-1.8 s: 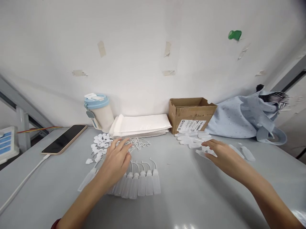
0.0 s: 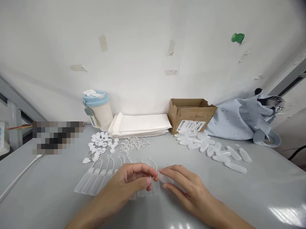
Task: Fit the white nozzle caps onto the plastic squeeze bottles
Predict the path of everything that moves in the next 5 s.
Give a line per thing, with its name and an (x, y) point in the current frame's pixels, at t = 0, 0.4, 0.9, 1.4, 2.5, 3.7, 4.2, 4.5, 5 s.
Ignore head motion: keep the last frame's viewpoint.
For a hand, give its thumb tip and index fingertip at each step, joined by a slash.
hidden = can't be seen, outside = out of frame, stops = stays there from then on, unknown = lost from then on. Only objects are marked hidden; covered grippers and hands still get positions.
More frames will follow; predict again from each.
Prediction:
thin curved white nozzle: (154, 169) (159, 158) (160, 159) (162, 160) (157, 163) stops
left hand: (153, 177)/(158, 178) (148, 171)/(150, 155) (162, 187)/(166, 173) (162, 187)/(167, 175) (159, 187)/(164, 176) (121, 156)/(128, 155) (122, 155)/(130, 148) (121, 149)/(128, 139) (124, 150)/(128, 139)
right hand: (167, 184)/(157, 173) (165, 178)/(162, 170) (164, 179)/(164, 171) (164, 175)/(165, 174) (166, 180)/(160, 174) (192, 148)/(187, 144) (190, 149)/(184, 146) stops

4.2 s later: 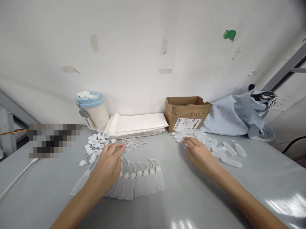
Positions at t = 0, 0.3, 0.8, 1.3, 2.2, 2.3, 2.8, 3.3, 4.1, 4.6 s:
translucent squeeze bottle: (181, 140) (182, 140) (181, 140) (181, 143) (159, 176) (159, 176) (160, 178) (163, 174) (164, 176) (168, 177)
thin curved white nozzle: hidden hidden hidden (123, 153) (143, 177) (143, 173) (148, 167) (156, 154) (162, 153) (165, 155)
left hand: (119, 156)/(127, 148) (117, 151)/(125, 140) (120, 151)/(124, 139) (126, 150)/(124, 150) (153, 170)/(154, 170) (153, 169)/(155, 171) (158, 176)/(159, 179) (156, 186)/(160, 168) (159, 184)/(162, 170) (166, 186)/(168, 170)
right hand: (187, 147)/(181, 144) (185, 146)/(181, 145) (186, 145)/(181, 146) (184, 146)/(180, 148) (163, 183)/(155, 167) (163, 184)/(154, 166) (161, 186)/(152, 170) (161, 178)/(158, 167) (165, 175)/(162, 171) (169, 170)/(168, 176)

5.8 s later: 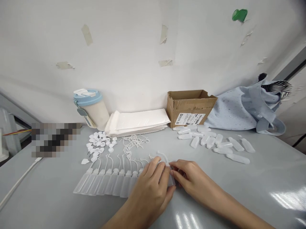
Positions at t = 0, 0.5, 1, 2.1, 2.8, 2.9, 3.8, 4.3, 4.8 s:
translucent squeeze bottle: (195, 142) (195, 142) (195, 142) (196, 144) (187, 151) (187, 151) (172, 178) (164, 177) (166, 176)
thin curved white nozzle: hidden hidden hidden hidden (128, 153) (129, 152) (146, 162) (153, 166) (150, 162)
left hand: (171, 182)/(171, 169) (150, 169)/(156, 163) (123, 157)/(133, 156) (119, 151)/(129, 145) (128, 145)/(129, 146) (129, 145)/(131, 147) (148, 161)/(150, 163) (154, 173)/(162, 172) (152, 176)/(159, 175)
right hand: (171, 169)/(169, 178) (172, 170)/(170, 178) (197, 144)/(185, 141) (203, 144)/(192, 144) (189, 148)/(179, 145) (188, 149)/(179, 146) (176, 177)/(174, 177) (171, 182)/(171, 187) (171, 181)/(173, 188)

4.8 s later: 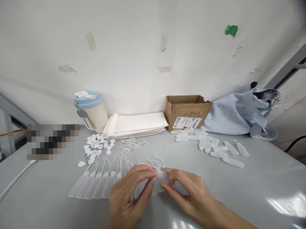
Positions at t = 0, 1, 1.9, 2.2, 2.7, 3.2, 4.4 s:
translucent squeeze bottle: (163, 177) (168, 176) (176, 166) (178, 171) (174, 173) (174, 171) (169, 186)
thin curved white nozzle: (148, 165) (157, 162) (169, 144) (170, 154) (170, 152) (171, 148) (166, 154)
left hand: (149, 178)/(157, 177) (153, 189)/(165, 183) (150, 184)/(163, 180) (150, 182)/(163, 180) (150, 182)/(163, 179) (163, 187)/(167, 169) (163, 189)/(167, 176)
right hand: (168, 184)/(169, 191) (165, 180)/(160, 161) (170, 163)/(173, 163) (172, 163)/(175, 169) (171, 166)/(174, 170) (170, 165)/(173, 168) (170, 170)/(169, 177)

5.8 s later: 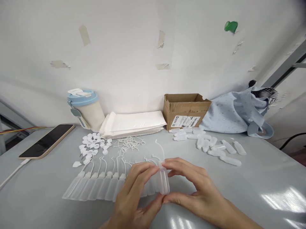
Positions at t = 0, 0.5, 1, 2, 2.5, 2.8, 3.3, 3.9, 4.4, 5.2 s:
translucent squeeze bottle: (164, 180) (167, 180) (169, 181) (175, 174) (172, 175) stops
thin curved white nozzle: (161, 148) (169, 152) (157, 156) (165, 157) stops
left hand: (156, 186)/(159, 171) (158, 192)/(164, 174) (163, 195)/(163, 177) (145, 181)/(152, 170) (144, 181)/(151, 170) (143, 181)/(150, 169) (142, 180)/(149, 170) (143, 179)/(150, 169) (142, 178)/(149, 168) (135, 162)/(135, 157)
right hand: (163, 200)/(160, 165) (167, 193)/(164, 171) (154, 195)/(160, 173) (171, 192)/(170, 166) (168, 194)/(167, 167) (167, 198)/(168, 168) (170, 203)/(171, 170) (179, 193)/(175, 174) (176, 196)/(173, 173) (176, 197)/(167, 166)

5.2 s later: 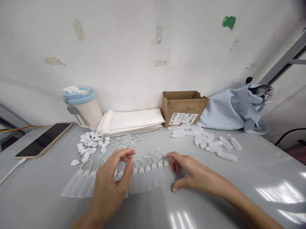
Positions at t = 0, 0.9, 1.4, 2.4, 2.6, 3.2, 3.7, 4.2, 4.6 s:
translucent squeeze bottle: (169, 172) (170, 174) (173, 173) (177, 172) (177, 173) (175, 173) (177, 172) (170, 173) (169, 173)
thin curved white nozzle: (162, 153) (165, 153) (168, 153) (171, 155) (171, 155) (170, 154) (170, 155) (163, 155) (162, 155)
right hand: (174, 192)/(165, 163) (174, 194)/(164, 163) (177, 194)/(166, 162) (184, 192)/(177, 168) (184, 190)/(178, 169) (182, 190)/(171, 163) (182, 186)/(174, 167) (173, 189)/(167, 166) (171, 193)/(167, 167)

